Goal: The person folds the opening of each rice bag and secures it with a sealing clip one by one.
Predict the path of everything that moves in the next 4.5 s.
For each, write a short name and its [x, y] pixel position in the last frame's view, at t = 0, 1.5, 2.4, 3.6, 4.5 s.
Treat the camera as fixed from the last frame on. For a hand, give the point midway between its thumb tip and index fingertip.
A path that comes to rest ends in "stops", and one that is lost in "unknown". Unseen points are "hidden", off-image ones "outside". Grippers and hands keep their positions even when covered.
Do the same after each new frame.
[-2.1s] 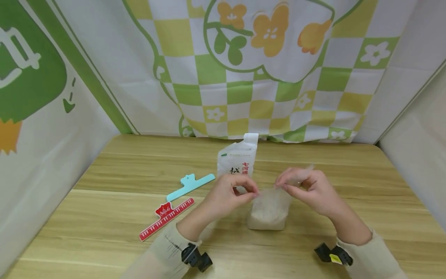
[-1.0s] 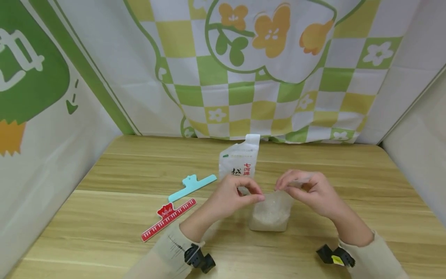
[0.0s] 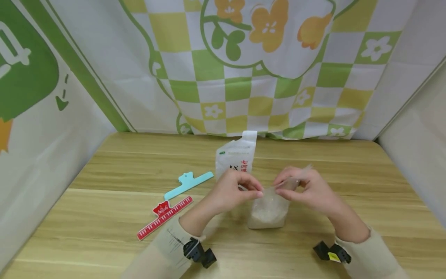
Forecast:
right hand: [270, 188] [270, 182] [271, 186] [275, 175] [279, 171]

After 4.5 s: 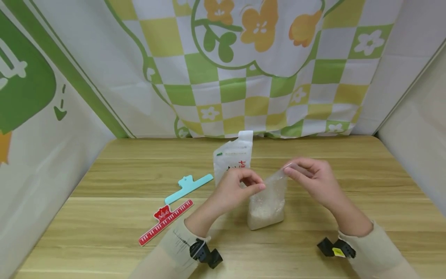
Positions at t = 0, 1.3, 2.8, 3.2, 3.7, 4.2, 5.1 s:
left hand: [257, 185] [253, 193] [253, 192] [252, 194] [230, 194] [202, 193] [171, 205]
right hand: [277, 169] [274, 180] [272, 184] stops

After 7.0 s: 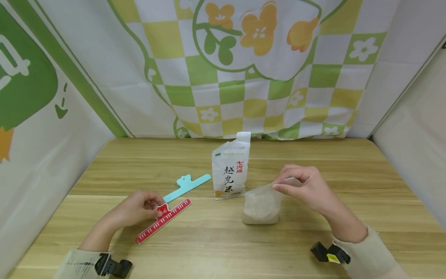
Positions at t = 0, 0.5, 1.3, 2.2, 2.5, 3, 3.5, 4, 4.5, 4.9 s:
red piano-pattern sealing clip: [164, 220] [163, 220] [166, 222] [176, 212] [184, 204] [196, 202] [208, 201] [220, 201] [225, 202] [227, 204]
left hand: [161, 209] [159, 211] [164, 212] [175, 202] [179, 196] [190, 194] [200, 195] [211, 194] [217, 195] [220, 196]

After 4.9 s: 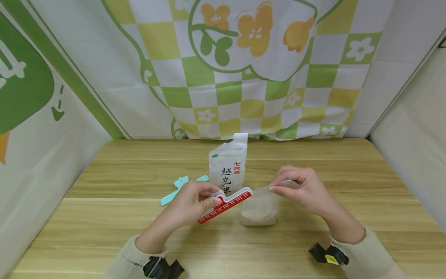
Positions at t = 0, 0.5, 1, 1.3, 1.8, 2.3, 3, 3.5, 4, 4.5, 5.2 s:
red piano-pattern sealing clip: [224, 205] [230, 202] [241, 198] [241, 197] [243, 198] [251, 195] [254, 194] [257, 192] [262, 189] stops
left hand: [217, 198] [222, 195] [232, 191] [233, 191] [234, 192] [242, 190] [244, 189] [246, 186] [251, 183] [253, 184] [249, 188]
right hand: [263, 188] [264, 188] [263, 188] [264, 187] [276, 183] [275, 184] [279, 186] [281, 186] [279, 186] [279, 187] [274, 187]

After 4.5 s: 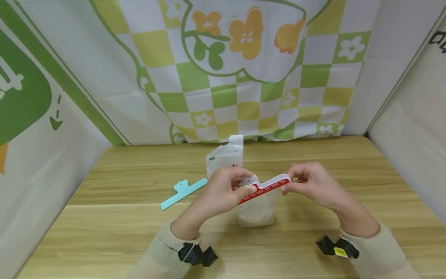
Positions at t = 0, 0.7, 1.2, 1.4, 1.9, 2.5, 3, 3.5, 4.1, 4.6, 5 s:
clear plastic bag of rice: [258, 208] [256, 208] [257, 208] [258, 208] [268, 204] [279, 198] [288, 192] stops
red piano-pattern sealing clip: [261, 190] [260, 190] [262, 190] [263, 189] [274, 185] [287, 178] [296, 171] stops
left hand: [250, 185] [246, 190] [243, 196] [245, 195] [256, 189] [269, 184] [277, 175] [279, 173] [276, 169] [272, 164] [255, 158]
right hand: [276, 188] [271, 187] [273, 188] [275, 186] [286, 182] [297, 174] [306, 169] [309, 168] [308, 167] [311, 153] [307, 139]

